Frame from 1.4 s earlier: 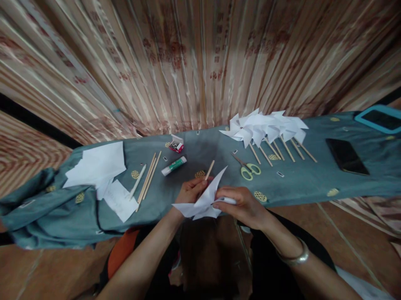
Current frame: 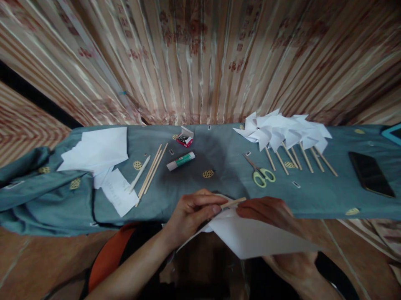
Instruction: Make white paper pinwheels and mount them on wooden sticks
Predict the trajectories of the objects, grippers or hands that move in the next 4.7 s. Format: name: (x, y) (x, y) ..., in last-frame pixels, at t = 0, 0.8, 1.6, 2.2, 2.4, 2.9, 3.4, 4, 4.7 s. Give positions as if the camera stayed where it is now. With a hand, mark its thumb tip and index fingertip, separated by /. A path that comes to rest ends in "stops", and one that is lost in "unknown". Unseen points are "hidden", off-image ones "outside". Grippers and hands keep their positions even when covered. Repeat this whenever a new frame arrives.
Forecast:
white paper pinwheel: (233, 228) (238, 228) (236, 229) (237, 232) (237, 232) (238, 227) (243, 207) (222, 197) (219, 213)
wooden stick: (223, 207) (225, 208) (222, 209) (221, 209) (221, 209) (220, 209) (219, 203) (213, 233) (206, 266)
left hand: (224, 208)/(229, 203) (225, 209)/(230, 208) (223, 210)/(229, 209) (221, 210)/(229, 209) (222, 211)/(229, 212) (218, 210)/(228, 208) (217, 205)/(227, 202) (214, 205)/(211, 215) (224, 229)/(222, 231)
right hand: (247, 230)/(238, 213) (252, 227)/(242, 212) (253, 231)/(241, 215) (250, 232)/(240, 216) (250, 232)/(241, 215) (256, 223)/(242, 217) (245, 207)/(238, 201) (231, 194)/(231, 194) (227, 210)/(230, 209)

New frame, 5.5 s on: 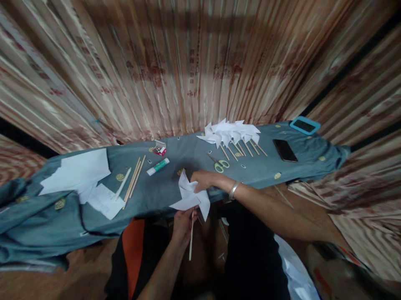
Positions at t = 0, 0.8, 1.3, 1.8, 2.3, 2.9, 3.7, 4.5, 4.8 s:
wooden stick: (191, 228) (193, 228) (192, 228) (193, 228) (193, 228) (194, 227) (194, 228) (196, 227) (200, 226)
left hand: (199, 206)/(197, 207) (198, 206)/(195, 204) (197, 206)/(195, 205) (198, 206)/(196, 204) (199, 205)/(196, 203) (198, 206)/(198, 207) (199, 205)/(197, 206) (199, 215)/(198, 214) (203, 213)/(201, 212)

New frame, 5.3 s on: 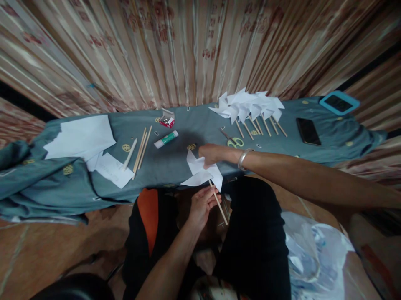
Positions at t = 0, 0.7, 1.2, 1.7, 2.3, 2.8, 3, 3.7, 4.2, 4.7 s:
white paper pinwheel: (203, 171) (203, 171) (202, 171) (203, 167) (202, 147) (204, 116) (203, 120) (195, 110) (196, 110) (205, 115)
wooden stick: (216, 197) (205, 200) (204, 201) (204, 199) (203, 182) (205, 151) (204, 151) (196, 144) (197, 142) (202, 145)
left hand: (218, 187)/(216, 187) (209, 192)/(207, 191) (209, 194)/(206, 192) (210, 193)/(207, 191) (208, 175)/(204, 173) (211, 145)/(207, 144) (209, 146)/(204, 146) (201, 138)/(197, 138) (201, 144)/(198, 143) (205, 149)/(201, 147)
right hand: (207, 168)/(204, 163) (208, 168)/(204, 164) (207, 168)/(205, 164) (201, 160)/(205, 158) (233, 126)/(228, 126) (233, 126)/(224, 131) (229, 127)/(222, 131) (192, 162)/(195, 167) (193, 160)/(195, 165) (233, 120)/(231, 120)

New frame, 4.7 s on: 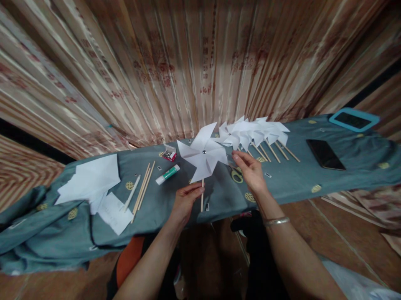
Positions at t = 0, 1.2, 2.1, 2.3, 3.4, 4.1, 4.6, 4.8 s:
right hand: (234, 156)/(232, 154) (214, 169)/(219, 174) (210, 174)/(215, 178) (208, 175)/(210, 178) (234, 157)/(235, 159) (219, 168)/(223, 173) (209, 175)/(216, 182) (206, 176)/(211, 182)

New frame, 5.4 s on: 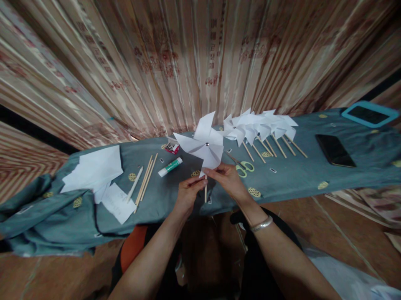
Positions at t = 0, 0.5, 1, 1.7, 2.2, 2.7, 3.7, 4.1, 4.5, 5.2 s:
right hand: (204, 170)/(205, 174) (236, 149)/(232, 156) (233, 149)/(233, 149) (230, 150)/(232, 146) (227, 154)/(228, 150) (226, 157)/(228, 153) (227, 154)/(223, 158) (224, 156)/(224, 160) (218, 158)/(220, 162) (212, 160)/(213, 164)

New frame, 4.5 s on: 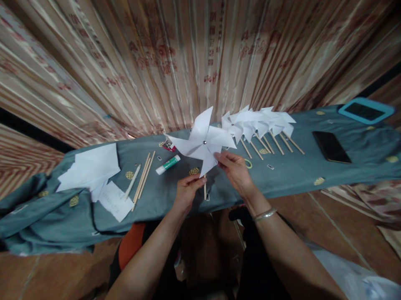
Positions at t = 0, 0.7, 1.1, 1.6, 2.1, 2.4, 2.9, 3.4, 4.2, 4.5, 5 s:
white paper pinwheel: (205, 142) (202, 142) (202, 141) (213, 146) (210, 145) (207, 143) (206, 143) (202, 141) (216, 147) (216, 147) (213, 145)
left hand: (208, 179)/(205, 175) (207, 179)/(204, 174) (205, 178)/(202, 174) (210, 184)/(208, 180) (209, 181)/(206, 177) (208, 180)/(205, 176) (208, 179)/(206, 175) (205, 178)/(202, 175) (213, 183)/(210, 181) (214, 182)/(211, 180) (211, 180)/(208, 177)
right hand: (215, 155)/(218, 159) (209, 157)/(210, 162) (232, 147)/(229, 158) (233, 147)/(233, 148) (227, 152)/(227, 153) (222, 155)/(222, 156) (213, 160)/(215, 165) (229, 152)/(224, 161) (234, 143)/(231, 148) (232, 144)/(231, 148) (235, 142)/(235, 155)

